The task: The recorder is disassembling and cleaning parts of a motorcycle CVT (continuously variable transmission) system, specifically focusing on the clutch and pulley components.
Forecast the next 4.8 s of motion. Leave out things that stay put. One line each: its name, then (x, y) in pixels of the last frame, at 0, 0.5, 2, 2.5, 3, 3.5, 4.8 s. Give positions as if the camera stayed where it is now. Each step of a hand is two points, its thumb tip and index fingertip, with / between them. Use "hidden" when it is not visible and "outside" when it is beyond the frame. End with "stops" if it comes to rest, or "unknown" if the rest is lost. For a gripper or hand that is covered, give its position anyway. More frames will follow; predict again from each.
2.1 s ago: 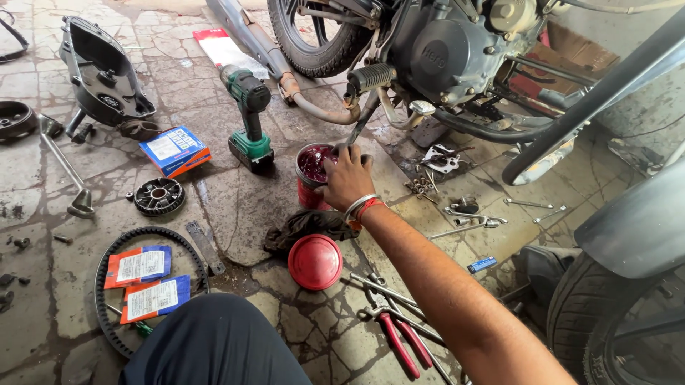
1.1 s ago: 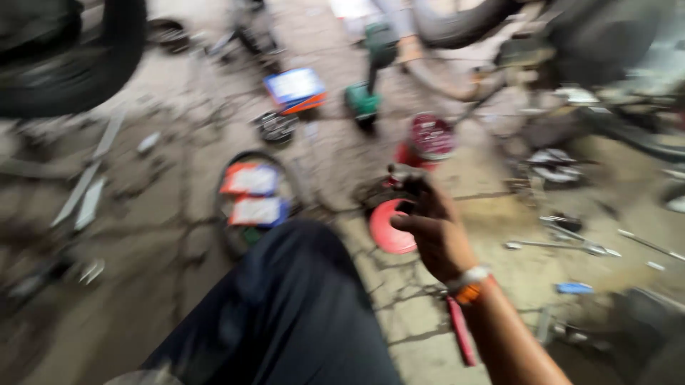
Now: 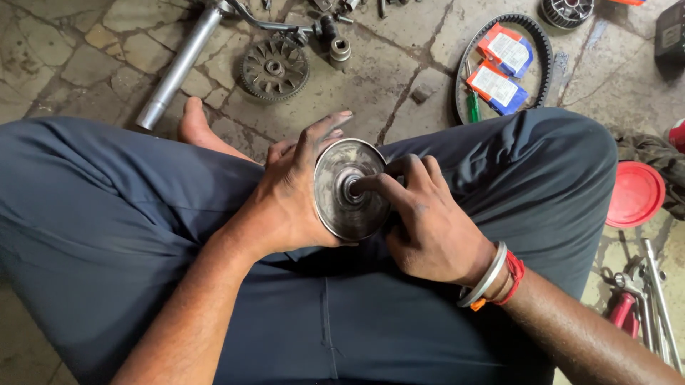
round metal clutch pulley: (351, 189) (355, 196) (364, 205) (275, 183) (263, 186) (255, 183) (248, 187)
left hand: (359, 243)/(342, 113) (364, 243)/(347, 124) (360, 234)/(375, 189) (283, 209)/(275, 190) (263, 215)/(274, 188) (268, 215)/(259, 179) (272, 216)/(227, 177)
right hand: (397, 233)/(370, 177) (412, 239)/(375, 188) (400, 269)/(355, 209) (351, 269)/(313, 191) (342, 215)/(282, 195) (332, 154)/(283, 214) (330, 188)/(268, 191)

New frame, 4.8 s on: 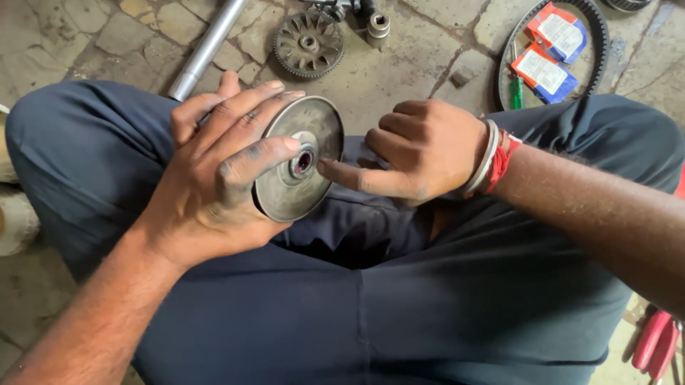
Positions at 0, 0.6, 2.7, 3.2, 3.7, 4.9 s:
round metal clutch pulley: (299, 160) (303, 159) hidden hidden hidden (285, 170)
right hand: (379, 166)/(318, 166) (369, 161)/(310, 152) outside outside outside (350, 238)/(298, 164)

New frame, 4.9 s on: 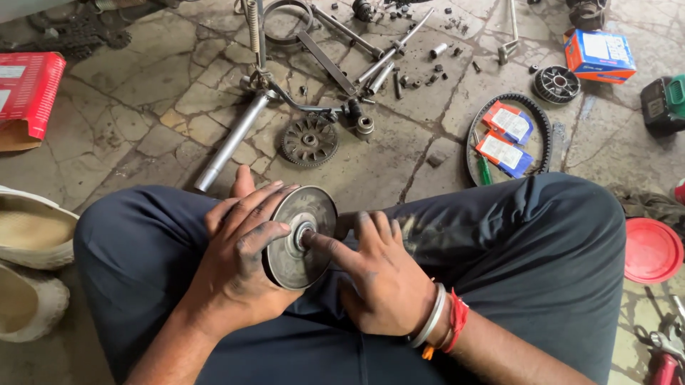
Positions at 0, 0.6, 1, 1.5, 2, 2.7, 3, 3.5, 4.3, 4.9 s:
round metal clutch pulley: (300, 236) (303, 237) (312, 243) (309, 244) (311, 244) (314, 248) (314, 248) (307, 242) stops
left hand: (312, 266)/(282, 227) (311, 266)/(285, 230) (310, 270)/(299, 248) (310, 268)/(298, 253) (304, 264)/(300, 254) (313, 265)/(302, 257) (305, 267)/(305, 258) (308, 269)/(291, 251) (313, 262)/(284, 244) (312, 266)/(282, 244)
right hand: (350, 291)/(307, 233) (350, 287)/(311, 233) (325, 323)/(311, 249) (352, 301)/(322, 239) (346, 318)/(311, 243) (365, 269)/(320, 236) (356, 261)/(312, 245) (352, 329)/(323, 259) (291, 335)/(320, 235) (309, 315)/(319, 237)

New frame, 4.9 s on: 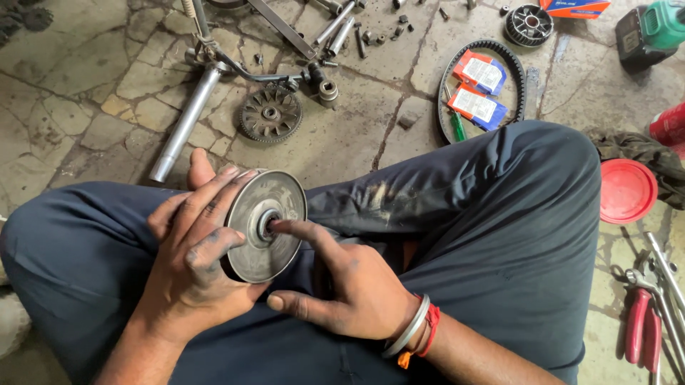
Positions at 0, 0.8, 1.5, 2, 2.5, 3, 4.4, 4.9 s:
round metal clutch pulley: (264, 226) (273, 234) (277, 234) (270, 229) (273, 229) (269, 226) (273, 231) (276, 232)
left hand: (281, 251)/(233, 235) (276, 272)/(244, 249) (288, 262)/(251, 252) (283, 258)/(239, 236) (286, 253)/(243, 238) (286, 248)/(236, 233) (285, 251)/(241, 238) (285, 255)/(248, 243)
right hand: (280, 306)/(283, 219) (283, 301)/(269, 239) (339, 269)/(282, 228) (313, 311)/(299, 213) (293, 325)/(280, 222) (317, 287)/(298, 218) (322, 278)/(294, 225) (317, 289)/(278, 230)

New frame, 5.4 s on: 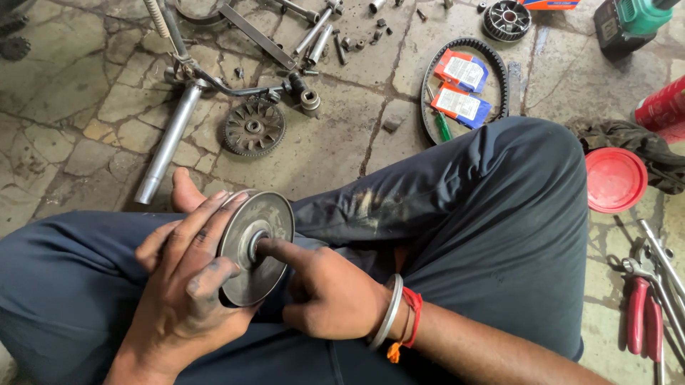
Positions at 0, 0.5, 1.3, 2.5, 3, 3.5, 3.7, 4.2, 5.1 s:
round metal clutch pulley: (254, 248) (250, 245) (241, 244) (240, 263) (266, 221) (289, 184) (298, 170) (333, 158) (333, 159)
dark greasy rag: (630, 140) (630, 140) (630, 140) (630, 140) (630, 140) (630, 140) (630, 140) (630, 140) (643, 164)
left hand: (266, 270)/(223, 266) (269, 269)/(216, 256) (263, 264)/(197, 249) (252, 269)/(200, 271) unknown
right hand: (291, 316)/(256, 242) (300, 302)/(261, 241) (308, 284)/(269, 232) (300, 307)/(248, 254) (315, 271)/(273, 236) (357, 240)/(343, 187) (391, 205)/(392, 149) (383, 187)/(382, 141) (661, 189)/(676, 177)

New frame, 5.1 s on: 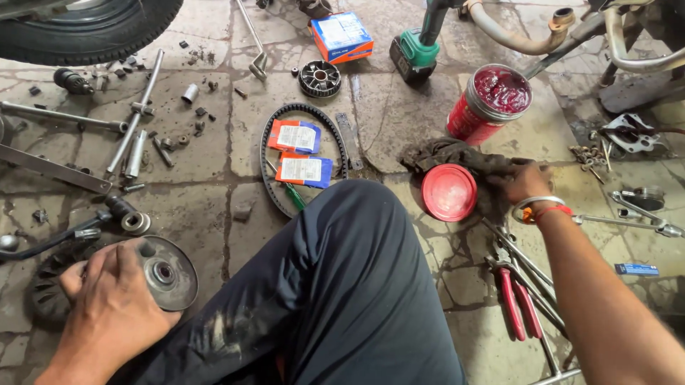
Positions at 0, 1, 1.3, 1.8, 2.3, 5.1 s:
red plastic lid: (448, 191) (448, 191) (448, 191) (448, 191) (453, 188) (488, 63)
dark greasy rag: (471, 159) (454, 150) (461, 148) (468, 153) (454, 143) (454, 143)
left hand: (180, 304)/(132, 235) (153, 280)/(105, 216) (154, 288)/(104, 226) (177, 303)/(130, 246) (178, 300)/(133, 242) unknown
right hand: (489, 178)/(495, 164) (484, 157)/(497, 146) (491, 159)/(500, 143) (493, 162)/(509, 157) (472, 171)/(508, 150) (447, 69)/(469, 46)

